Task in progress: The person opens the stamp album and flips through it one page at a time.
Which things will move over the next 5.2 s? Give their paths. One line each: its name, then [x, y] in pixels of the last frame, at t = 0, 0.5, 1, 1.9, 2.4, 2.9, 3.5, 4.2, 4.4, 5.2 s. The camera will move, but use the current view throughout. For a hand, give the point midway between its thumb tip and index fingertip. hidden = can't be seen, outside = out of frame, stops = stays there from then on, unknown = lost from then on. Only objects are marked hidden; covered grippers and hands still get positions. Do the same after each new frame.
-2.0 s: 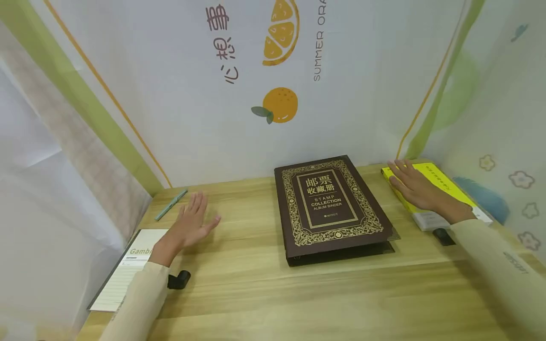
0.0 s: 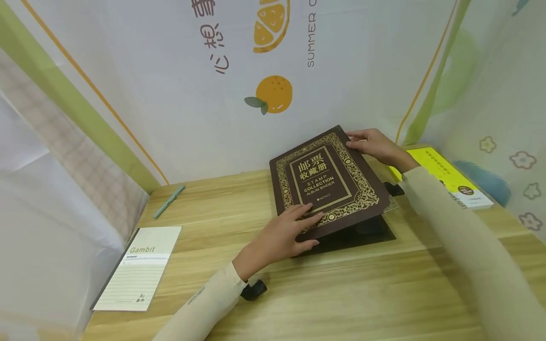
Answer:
brown stamp album: [328, 189] [323, 191] [321, 196] [316, 204] [302, 205] [294, 206] [285, 207] stops
left hand: [321, 230] [307, 225] [316, 146] [272, 139] [236, 154] [208, 172] [180, 203] [193, 227] [225, 228] [246, 232]
right hand: [346, 136] [323, 115] [306, 110] [319, 133] [334, 166] [335, 175] unknown

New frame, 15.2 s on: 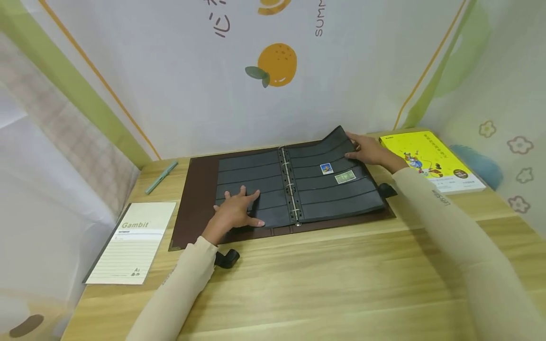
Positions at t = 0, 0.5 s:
right hand: [346, 143] [344, 126]

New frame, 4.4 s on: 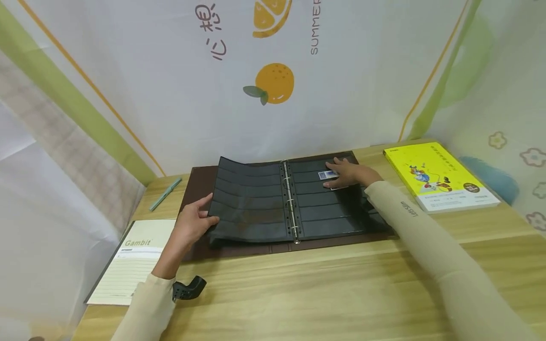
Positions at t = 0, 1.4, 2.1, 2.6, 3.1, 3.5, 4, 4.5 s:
left hand: [214, 207] [277, 219] unknown
right hand: [326, 174] [355, 173] [352, 171] [349, 158] [346, 149] [338, 130] [301, 116] [269, 120]

